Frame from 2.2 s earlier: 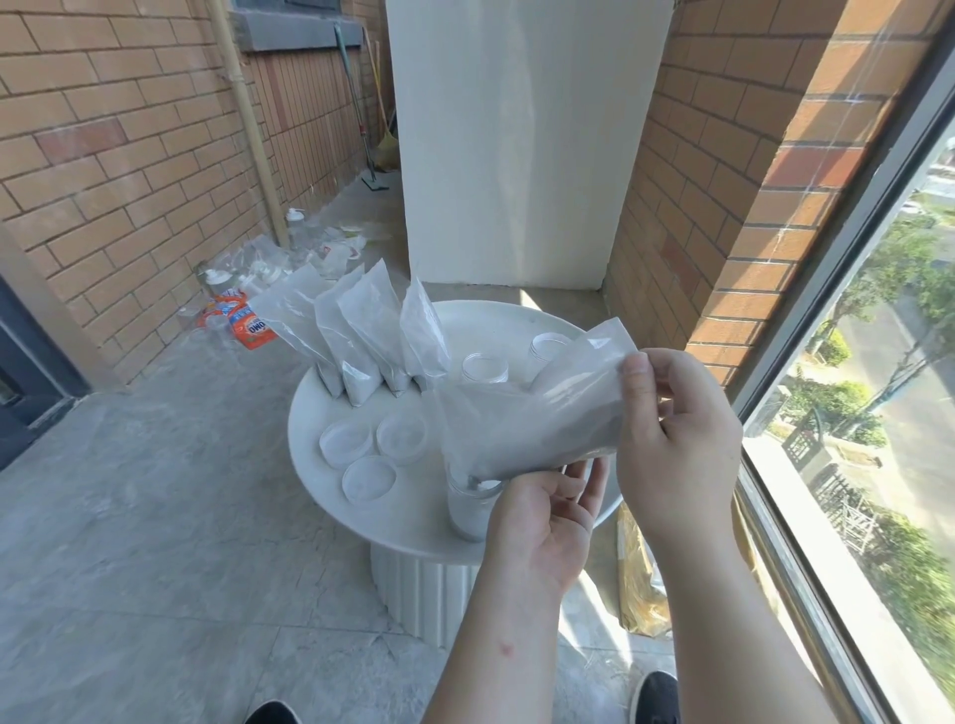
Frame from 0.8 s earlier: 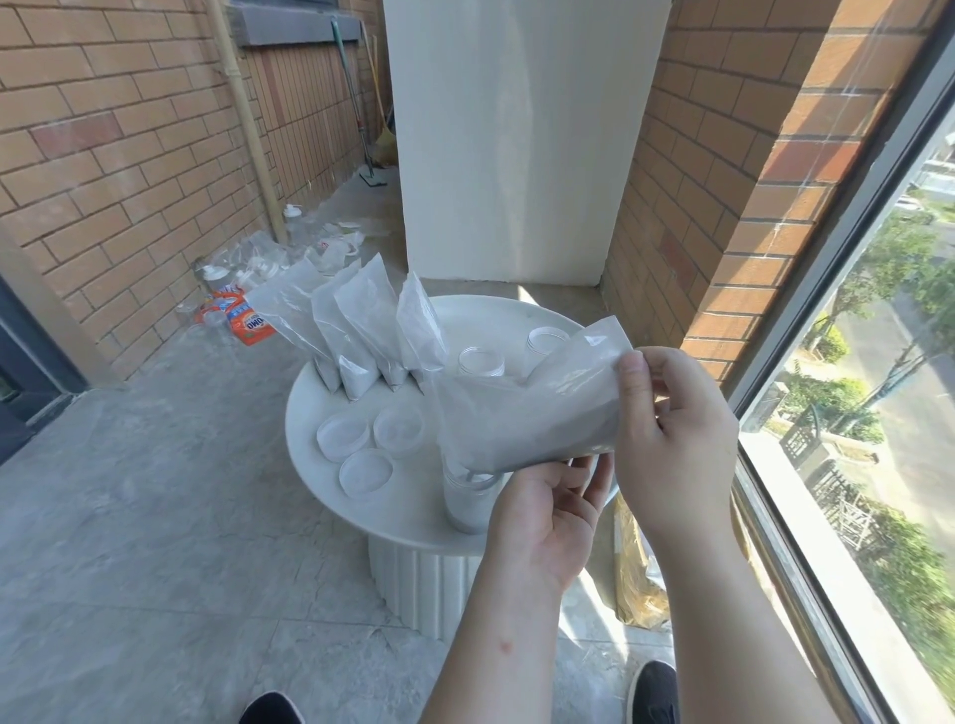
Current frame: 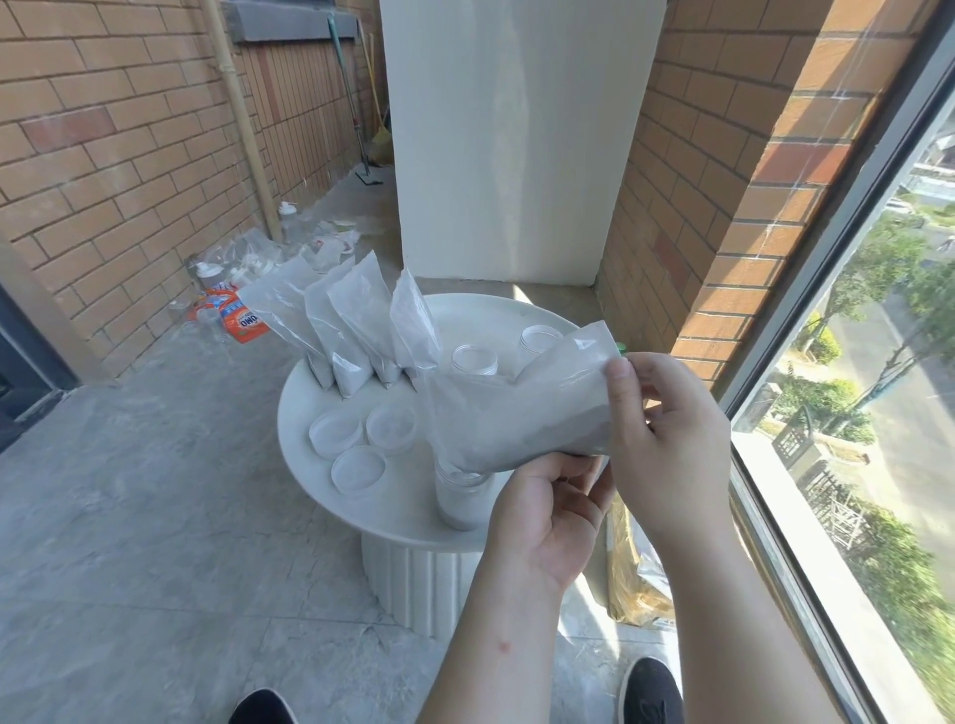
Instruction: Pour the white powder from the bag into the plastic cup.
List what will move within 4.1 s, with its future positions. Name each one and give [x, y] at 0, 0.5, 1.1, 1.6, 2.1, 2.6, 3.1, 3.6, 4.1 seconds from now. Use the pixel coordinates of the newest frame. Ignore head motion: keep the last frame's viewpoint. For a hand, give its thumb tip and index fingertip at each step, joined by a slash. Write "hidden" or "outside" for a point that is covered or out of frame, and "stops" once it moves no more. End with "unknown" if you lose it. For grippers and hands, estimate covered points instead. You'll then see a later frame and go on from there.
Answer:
left hand: [602, 473]/[595, 416] [606, 466]/[605, 416] [599, 468]/[596, 423] [597, 467]/[592, 416] [601, 466]/[595, 410] [598, 473]/[591, 421] [598, 478]/[588, 424] [602, 474]/[597, 416] [595, 495]/[594, 435]

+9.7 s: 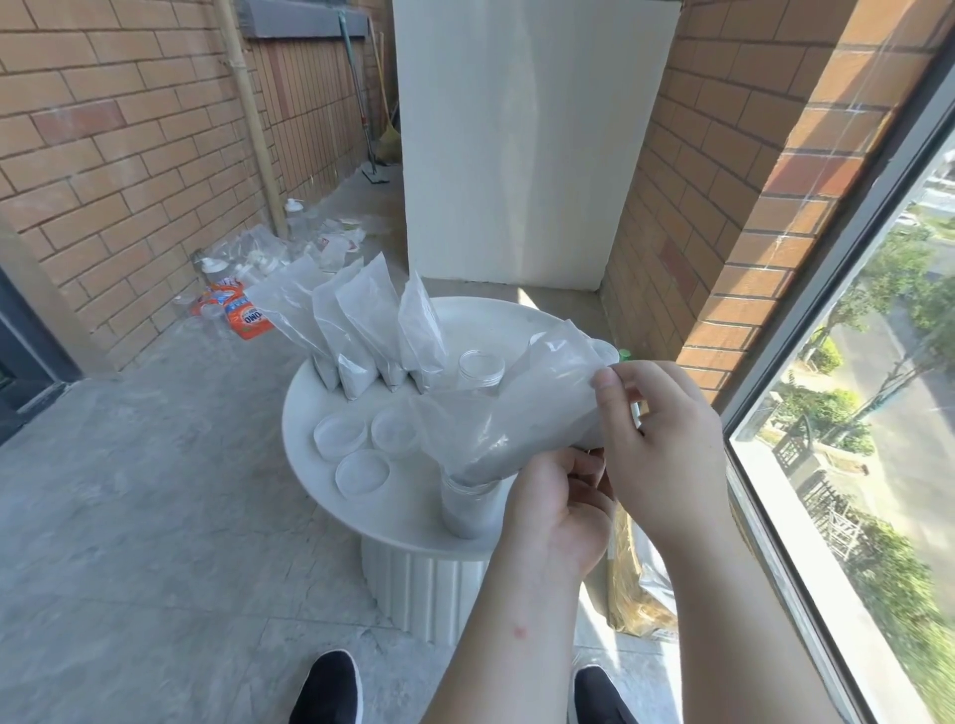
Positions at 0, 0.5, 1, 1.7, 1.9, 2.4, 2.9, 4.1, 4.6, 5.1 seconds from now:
right hand: [606, 374]/[595, 392] [607, 386]/[601, 397] [613, 392]/[610, 402] [620, 377]/[610, 389] [621, 375]/[610, 388] [622, 369]/[611, 377] [625, 366]/[613, 374] [619, 384]/[610, 396] [623, 385]/[614, 398] [620, 388]/[616, 403]

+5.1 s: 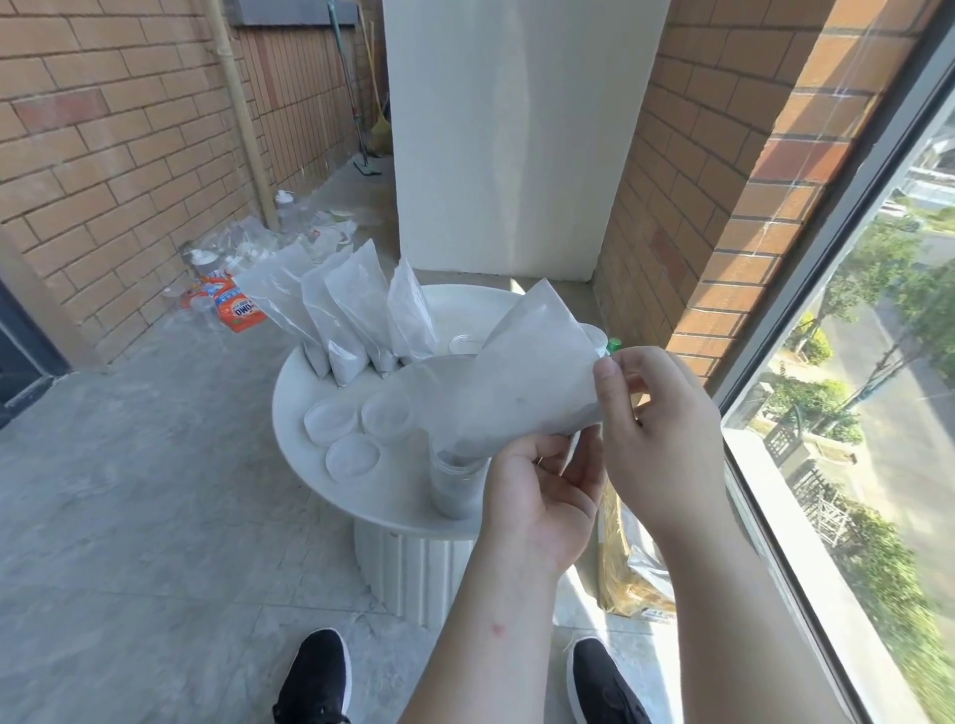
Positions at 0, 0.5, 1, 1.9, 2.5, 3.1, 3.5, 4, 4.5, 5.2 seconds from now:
left hand: [579, 449]/[581, 413] [579, 436]/[578, 411] [587, 433]/[585, 410] [576, 415]/[575, 400] [589, 443]/[579, 408] [588, 445]/[576, 405] [584, 452]/[570, 395] [578, 452]/[564, 401] [579, 445]/[563, 396] [575, 442]/[561, 396]
right hand: [605, 364]/[601, 379] [603, 385]/[599, 400] [605, 376]/[602, 391] [606, 377]/[606, 387] [610, 375]/[606, 381] [605, 361]/[598, 375] [597, 355]/[591, 366] [594, 370]/[587, 380] [605, 384]/[600, 390] [600, 383]/[600, 385]

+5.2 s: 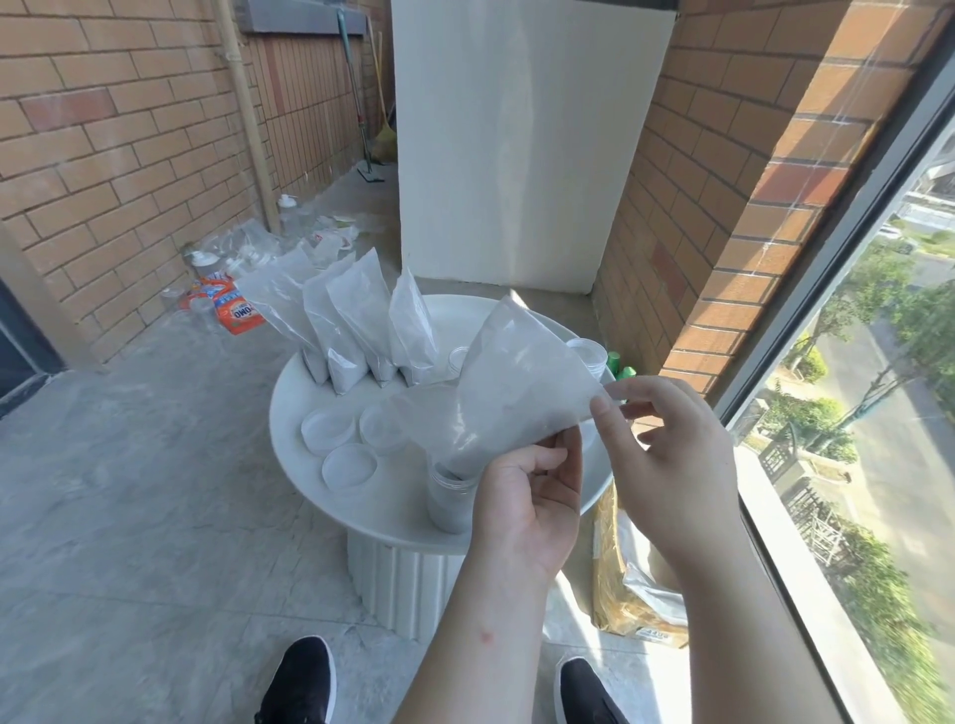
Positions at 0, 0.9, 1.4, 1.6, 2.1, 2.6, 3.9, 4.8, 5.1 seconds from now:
translucent plastic powder bag: [503, 390] [507, 397] [493, 393] [485, 388] [476, 372] [465, 368] [460, 382] [458, 384] [463, 375]
left hand: [573, 460]/[561, 413] [575, 457]/[562, 407] [573, 465]/[563, 440] [565, 467]/[554, 446] [571, 471]/[553, 434] [578, 470]/[572, 427] [589, 486]/[584, 440] [579, 469]/[568, 454] [591, 481]/[580, 445]
right hand: [600, 401]/[600, 403] [570, 394]/[580, 379] [562, 359]/[555, 364] [562, 347]/[555, 356] [548, 323]/[543, 337] [533, 306]/[530, 326] [523, 321]/[515, 344] [524, 324]/[517, 349] [534, 318]/[523, 341]

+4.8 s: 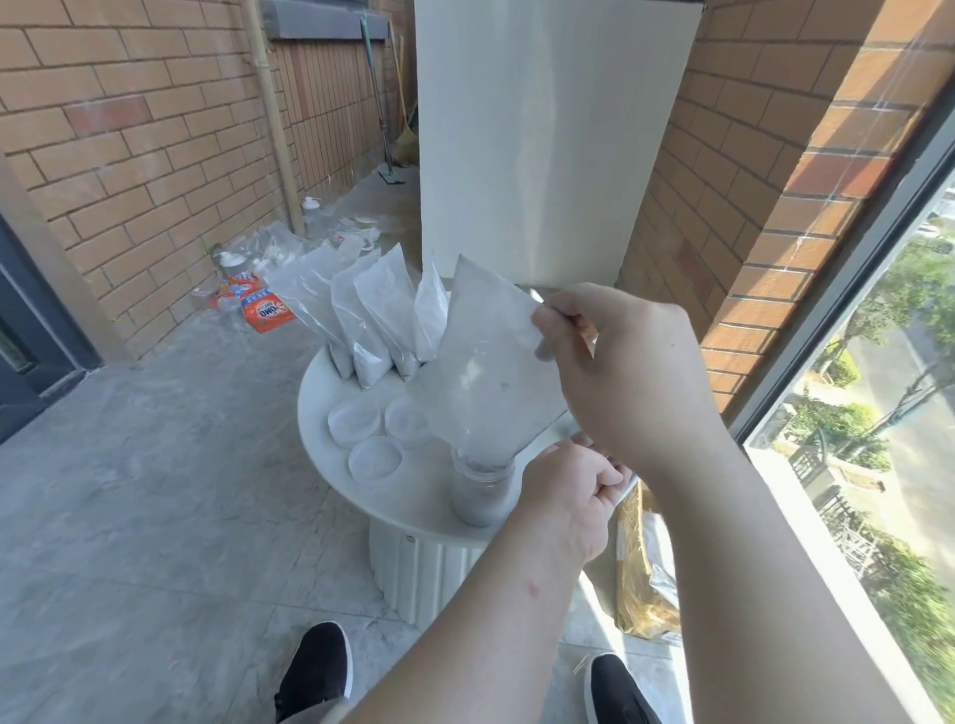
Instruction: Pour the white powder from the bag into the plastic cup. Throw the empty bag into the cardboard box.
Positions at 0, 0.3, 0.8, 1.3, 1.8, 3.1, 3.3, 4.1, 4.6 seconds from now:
translucent plastic powder bag: [489, 372] [494, 363] [496, 362] [494, 363] [510, 345] [782, 505] [805, 526] [726, 591] [757, 590]
left hand: [609, 463]/[598, 446] [622, 475]/[610, 437] [621, 476]/[611, 435] [616, 475]/[602, 441] [603, 485]/[592, 444] [760, 472]/[771, 472] [749, 502]/[763, 503] [688, 566]/[708, 534] [753, 451]/[777, 432]
right hand: [557, 311]/[549, 337] [566, 304]/[555, 329] [571, 306]/[560, 330] [569, 299]/[556, 324] [581, 289]/[566, 313] [763, 519]/[807, 497] [790, 536]/[810, 525] [799, 620]/[777, 586] [791, 452]/[777, 430]

